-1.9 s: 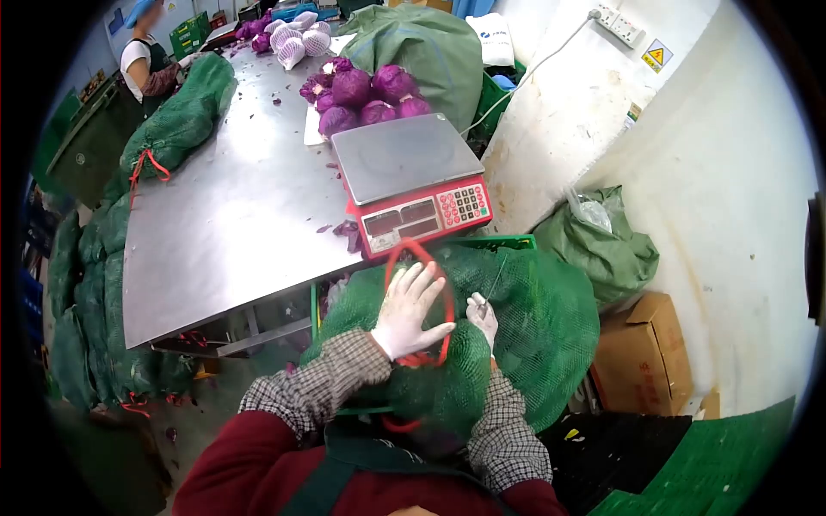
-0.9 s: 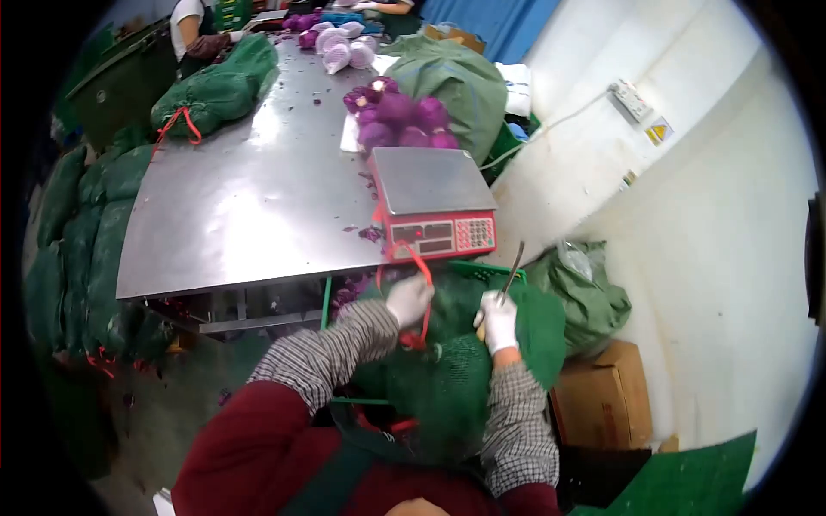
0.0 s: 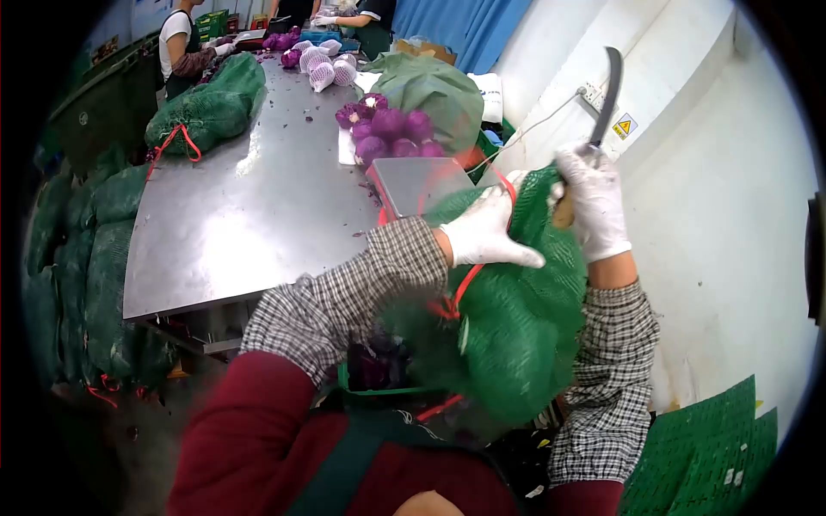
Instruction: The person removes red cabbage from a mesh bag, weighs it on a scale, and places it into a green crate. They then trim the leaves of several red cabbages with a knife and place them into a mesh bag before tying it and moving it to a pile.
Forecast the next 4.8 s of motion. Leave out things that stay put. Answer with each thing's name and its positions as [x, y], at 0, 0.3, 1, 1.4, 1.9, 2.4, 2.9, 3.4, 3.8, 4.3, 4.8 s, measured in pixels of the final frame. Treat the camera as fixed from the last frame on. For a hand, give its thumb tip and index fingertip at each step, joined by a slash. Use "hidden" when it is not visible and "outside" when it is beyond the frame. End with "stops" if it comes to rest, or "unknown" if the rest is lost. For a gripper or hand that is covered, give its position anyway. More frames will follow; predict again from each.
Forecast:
empty green mesh bag: [510, 310] [491, 261] [355, 369] hidden outside outside hidden hidden hidden hidden hidden
curved knife with wooden handle: [595, 142] [613, 184] [324, 232] [139, 288] [197, 312] [314, 244] [317, 227] stops
green plastic crate with yellow clips: [407, 348] [407, 348] [407, 348] [407, 348] [407, 348] [407, 348] [407, 348] [407, 348] [444, 297] [417, 327] [316, 418]
heap of purple cabbage leaves: [381, 361] [381, 361] [381, 361] [381, 361] [381, 361] [381, 361] [381, 361] [381, 361] [427, 327] [412, 333] [339, 384]
left hand: [542, 250]/[538, 179] [495, 125]/[496, 122] [335, 295]/[226, 201] unknown
right hand: [553, 149]/[559, 154] [578, 193]/[572, 181] [323, 345]/[301, 308] [127, 437]/[114, 414] [169, 398]/[173, 390] [261, 254]/[267, 226] outside [434, 336]/[434, 322] [530, 329]/[530, 331] [508, 355]/[514, 350] [468, 373]/[472, 371]

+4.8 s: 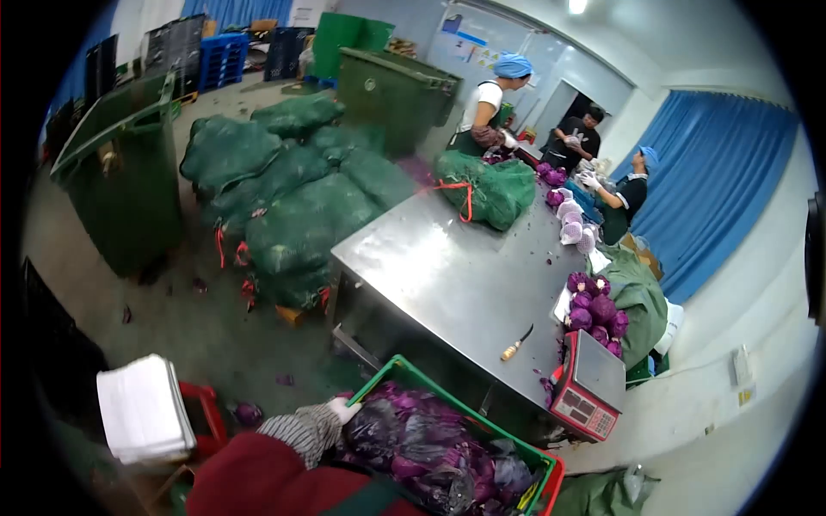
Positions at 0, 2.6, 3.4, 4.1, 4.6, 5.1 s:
green plastic crate with yellow clips: [439, 451] [377, 206] [363, 171] [215, 73] [147, 45] [109, 61]
heap of purple cabbage leaves: [432, 449] [405, 243] [411, 232] [320, 99] outside [103, 114]
left hand: [362, 407]/[351, 408] [335, 272]/[334, 260] [317, 190]/[320, 180] [150, 107]/[160, 94] [106, 79]/[106, 78] [102, 94]/[108, 89]
right hand: outside [418, 290]/[419, 287] [319, 199]/[323, 198] [219, 140]/[228, 140] [158, 66]/[167, 62] [109, 42]/[118, 30]

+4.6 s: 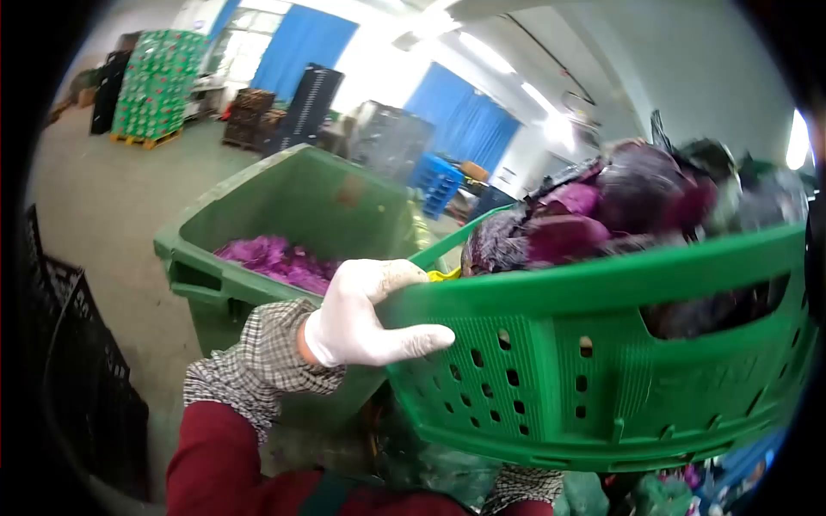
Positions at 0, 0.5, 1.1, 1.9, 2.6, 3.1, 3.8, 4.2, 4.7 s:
green plastic crate with yellow clips: [607, 329] [368, 149] [319, 121] [535, 186] hidden hidden hidden hidden hidden
heap of purple cabbage leaves: [619, 213] [307, 209] [275, 258] [275, 258] hidden hidden hidden hidden hidden
left hand: [447, 338]/[431, 302] [334, 220]/[354, 221] [307, 195]/[334, 192] [344, 193]/[368, 190] outside unknown
right hand: [552, 361]/[552, 342] [444, 114]/[467, 99] [338, 116]/[391, 73] [399, 161]/[502, 79] unknown

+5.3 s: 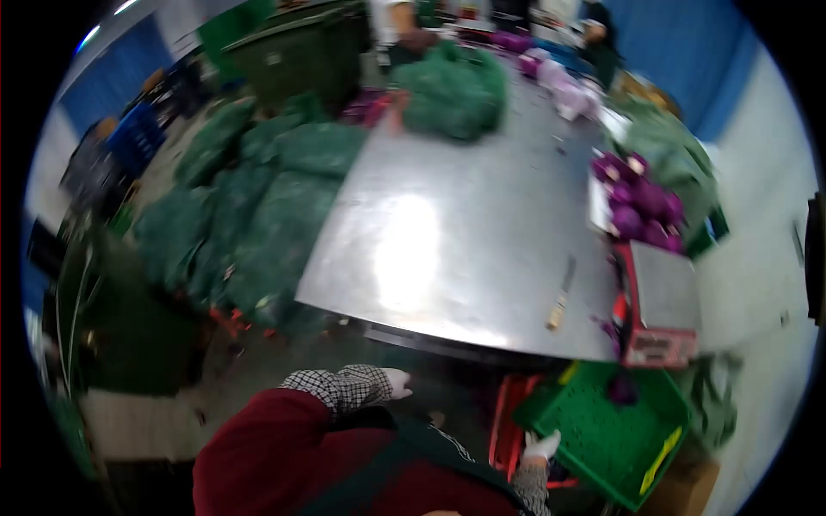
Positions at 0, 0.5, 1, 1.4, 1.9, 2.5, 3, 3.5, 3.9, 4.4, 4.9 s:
green plastic crate with yellow clips: [609, 428] [637, 415] stops
green mesh bag full of red cabbages: [284, 245] [284, 245] [284, 245] [284, 245] [283, 226] [285, 239] [245, 229] [222, 242] [183, 255] [136, 257] [321, 236]
left hand: [410, 394]/[403, 386] [259, 381]/[255, 383] [248, 363]/[252, 373] [236, 312]/[251, 329] [240, 301]/[253, 298] [250, 319]/[253, 320] [232, 300]/[240, 296] [196, 311]/[209, 308] [175, 305]/[186, 301] [148, 302]/[154, 293] [251, 151]/[259, 135]
right hand: [560, 430]/[549, 427] [189, 332]/[192, 317] [134, 270]/[138, 260] [304, 198]/[316, 198] [338, 187]/[354, 184] [349, 182]/[357, 183] [271, 187]/[283, 183] [254, 223]/[263, 224] [212, 242]/[225, 237] [175, 335]/[177, 320] [455, 340]/[458, 336]

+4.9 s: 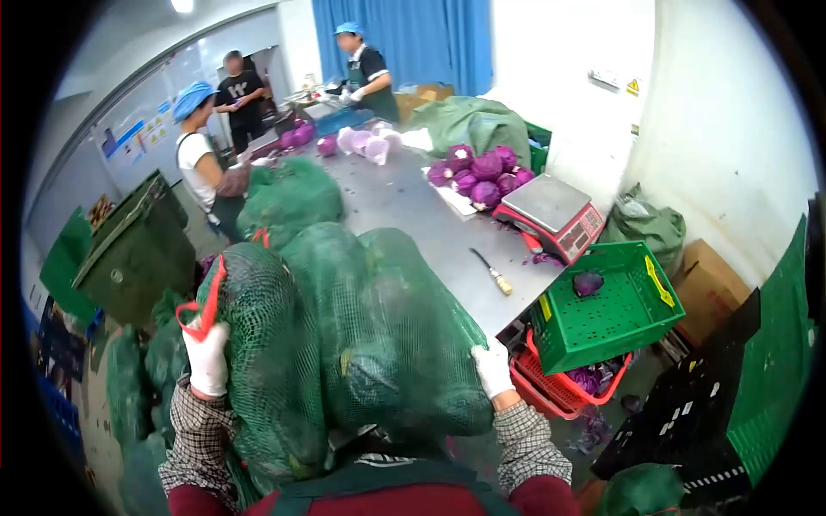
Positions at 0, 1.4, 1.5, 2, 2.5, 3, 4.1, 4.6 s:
green mesh bag full of red cabbages: [342, 348] [379, 295] [379, 294] [363, 301] [357, 295] [360, 299] [356, 299] [357, 289]
red utility knife: [530, 241] [530, 241] [530, 241] [533, 234] [537, 225] [540, 215] [373, 254] [412, 141]
left hand: [224, 325]/[221, 307] [272, 353]/[272, 360] [276, 356]/[276, 364] [269, 353]/[267, 359] [310, 344]/[306, 356] [276, 345]/[283, 351] [255, 341]/[265, 346] [257, 338]/[266, 344]
right hand: [475, 343]/[473, 341] [486, 236]/[482, 232] [487, 229]/[490, 232] [512, 245]/[521, 231] [517, 254]/[530, 241] [534, 225]/[532, 220] [394, 238]/[365, 240] [421, 141]/[406, 139]

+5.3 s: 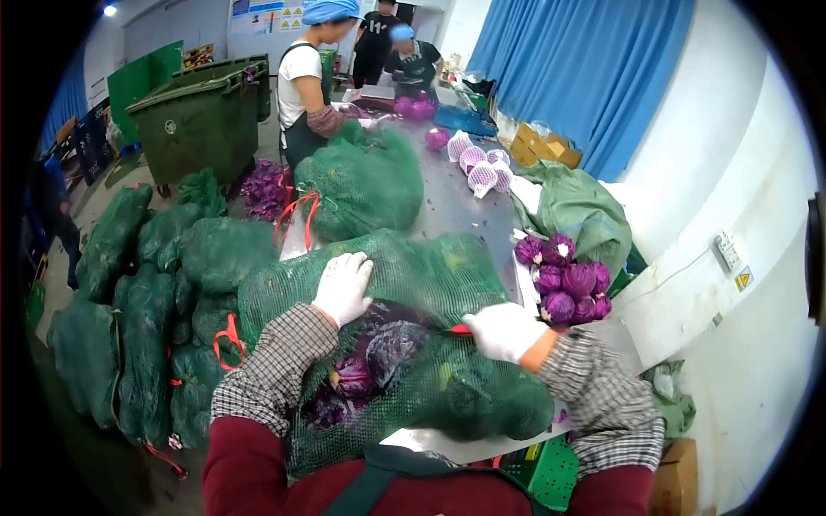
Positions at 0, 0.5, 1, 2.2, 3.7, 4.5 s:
green mesh bag full of red cabbages: [394, 348] [400, 353] [397, 344] [426, 352] [473, 319] [402, 364]
red utility knife: [461, 329] [545, 343] [532, 363] [592, 355] [518, 269] [556, 347]
left hand: [369, 296]/[371, 262] [450, 361]/[429, 337] [434, 405]/[428, 370] [495, 400]/[503, 366] [496, 165]/[494, 163] [200, 363]/[196, 361]
right hand: [481, 331]/[482, 327] [560, 349]/[553, 337] [546, 366]/[546, 364] [599, 358]/[595, 350] [529, 270]/[529, 272] [554, 339]/[557, 323]

